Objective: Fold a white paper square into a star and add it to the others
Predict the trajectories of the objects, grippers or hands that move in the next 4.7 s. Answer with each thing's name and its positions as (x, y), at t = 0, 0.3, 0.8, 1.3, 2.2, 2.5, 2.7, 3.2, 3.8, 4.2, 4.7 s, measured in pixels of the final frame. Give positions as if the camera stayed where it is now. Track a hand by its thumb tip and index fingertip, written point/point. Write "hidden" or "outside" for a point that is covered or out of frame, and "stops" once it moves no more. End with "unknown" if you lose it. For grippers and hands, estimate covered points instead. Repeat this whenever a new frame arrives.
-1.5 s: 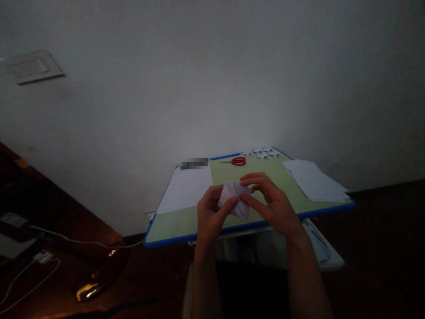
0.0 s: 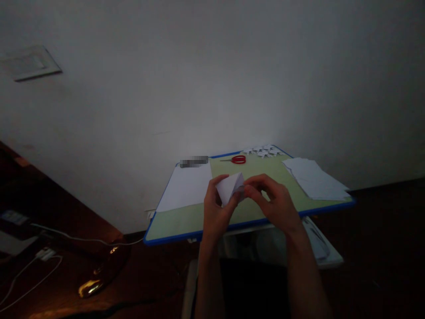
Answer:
folded white paper: (231, 188) (231, 188) (232, 190) (242, 190) (242, 192) (242, 194) (243, 195) stops
left hand: (242, 192)/(228, 178) (240, 191)/(226, 178) (241, 194)/(228, 180) (238, 195)/(238, 187) (239, 190)/(238, 192) (240, 188)/(238, 190) (242, 188)/(239, 191) (243, 192)/(241, 195) (244, 193)/(241, 196) (249, 199)/(236, 184) (247, 197)/(242, 202)
right hand: (244, 188)/(245, 187) (245, 188)/(245, 189) (247, 185)/(243, 182) (241, 191)/(246, 166) (242, 188)/(242, 186) (243, 189)/(243, 188) (244, 189)/(244, 189) (246, 189)/(248, 193) (246, 192)/(248, 195) (251, 190)/(253, 194) (252, 192)/(254, 195)

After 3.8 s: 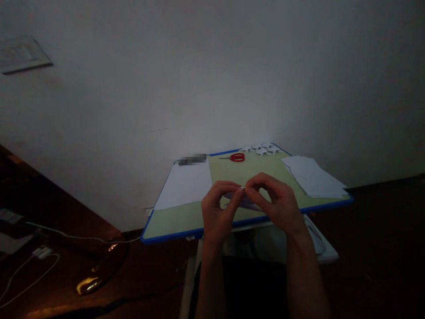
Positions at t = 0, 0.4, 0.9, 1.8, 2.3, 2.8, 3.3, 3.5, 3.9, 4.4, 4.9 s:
folded white paper: (243, 197) (243, 197) (242, 197) (245, 194) (244, 198) (236, 194) (237, 195) (238, 199) (239, 216) (239, 196) (241, 194)
left hand: (243, 191)/(241, 194) (249, 197)/(236, 182) (246, 195)/(242, 200) (250, 196)/(243, 191) (244, 192)/(243, 194) (232, 186)/(227, 177) (231, 186)/(228, 179) (235, 189)/(233, 182) (244, 201)/(244, 196) (237, 187)/(235, 181) (237, 185)/(234, 181)
right hand: (246, 190)/(247, 193) (251, 188)/(253, 192) (252, 191)/(254, 193) (251, 181)/(252, 187) (246, 185)/(249, 190) (256, 211)/(246, 192) (255, 207)/(250, 192) (253, 214)/(248, 200) (249, 236)/(242, 221) (243, 189)/(247, 199) (242, 183)/(246, 184)

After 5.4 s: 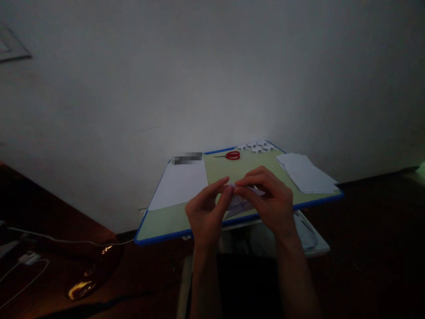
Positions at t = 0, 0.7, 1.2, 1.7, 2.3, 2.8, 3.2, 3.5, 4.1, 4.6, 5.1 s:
left hand: (233, 189)/(227, 181) (232, 189)/(226, 183) (231, 192)/(227, 188) (230, 193)/(228, 190) (230, 195)/(225, 191) (227, 194)/(223, 191) (229, 195)/(224, 192) (227, 195)/(222, 192) (224, 189)/(216, 186) (226, 187)/(220, 183) (228, 186)/(227, 189)
right hand: (233, 190)/(237, 186) (239, 190)/(235, 185) (236, 195)/(233, 187) (235, 194)/(236, 190) (239, 195)/(241, 198) (238, 195)/(239, 194) (240, 196)/(243, 199) (239, 195)/(240, 198) (234, 199)/(237, 192) (230, 196)/(235, 195) (232, 194)/(235, 197)

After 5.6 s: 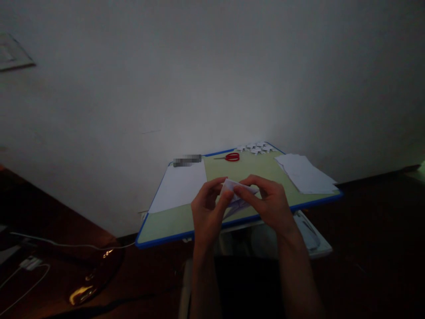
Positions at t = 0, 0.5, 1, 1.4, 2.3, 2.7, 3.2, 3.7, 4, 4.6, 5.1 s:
folded white paper: (235, 194) (229, 196) (226, 194) (238, 193) (228, 194) (231, 195) (232, 196) (231, 194) (230, 191) (234, 194) (235, 197)
left hand: (232, 189)/(227, 182) (221, 186)/(221, 193) (216, 185)/(212, 189) (234, 196)/(226, 195) (228, 190)/(227, 187) (232, 192)/(229, 187) (235, 195)/(228, 195) (240, 198)/(229, 195) (236, 193)/(225, 185) (231, 188)/(228, 188) (233, 190)/(229, 187)
right hand: (234, 188)/(236, 192) (227, 205)/(227, 195) (236, 196)/(235, 195) (240, 184)/(242, 170) (253, 210)/(239, 191) (252, 210)/(241, 193) (248, 210)/(240, 198) (242, 196)/(242, 199) (238, 185)/(239, 183) (234, 189)/(234, 187) (235, 190)/(235, 189)

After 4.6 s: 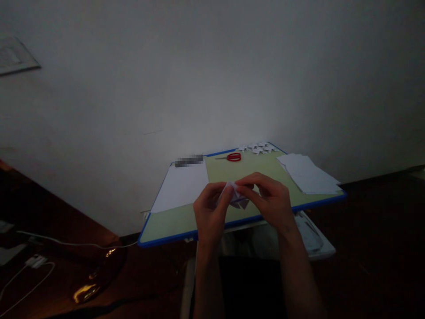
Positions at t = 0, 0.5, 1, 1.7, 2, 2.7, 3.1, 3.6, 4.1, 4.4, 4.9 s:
left hand: (233, 188)/(230, 188) (235, 190)/(231, 187) (229, 185)/(226, 188) (230, 190)/(227, 189) (231, 192)/(230, 191) (232, 195)/(233, 195) (231, 194)/(231, 195) (225, 189)/(224, 188) (223, 187)/(222, 187) stops
right hand: (237, 189)/(236, 187) (237, 190)/(237, 189) (233, 200)/(230, 186) (234, 194)/(230, 183) (235, 195)/(235, 189) (241, 195)/(242, 195) (240, 193)/(245, 196) (236, 194)/(238, 192) (232, 193)/(235, 190) (234, 187)/(234, 190) (232, 198)/(230, 190)

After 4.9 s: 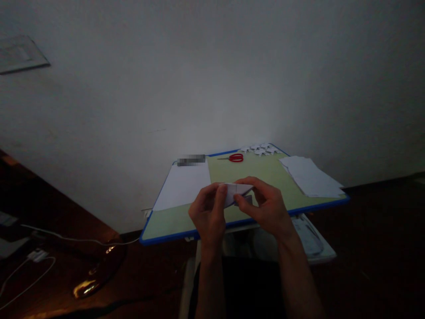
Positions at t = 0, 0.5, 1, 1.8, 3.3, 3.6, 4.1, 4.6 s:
folded white paper: (234, 192) (238, 193) (240, 186) (231, 175) (226, 177) (220, 178) (218, 177) (210, 178)
left hand: (224, 186)/(222, 187) (229, 186)/(227, 187) (236, 188)/(222, 171) (232, 183)/(221, 177) (233, 182)/(199, 169) (227, 182)/(191, 174) (226, 182)/(191, 172) (218, 178)/(189, 176)
right hand: (235, 197)/(233, 189) (240, 184)/(239, 190) (243, 187)/(248, 184) (235, 189)/(245, 189) (239, 190)/(233, 185) (237, 184)/(238, 164) (235, 184)/(234, 176) (226, 183)/(229, 174)

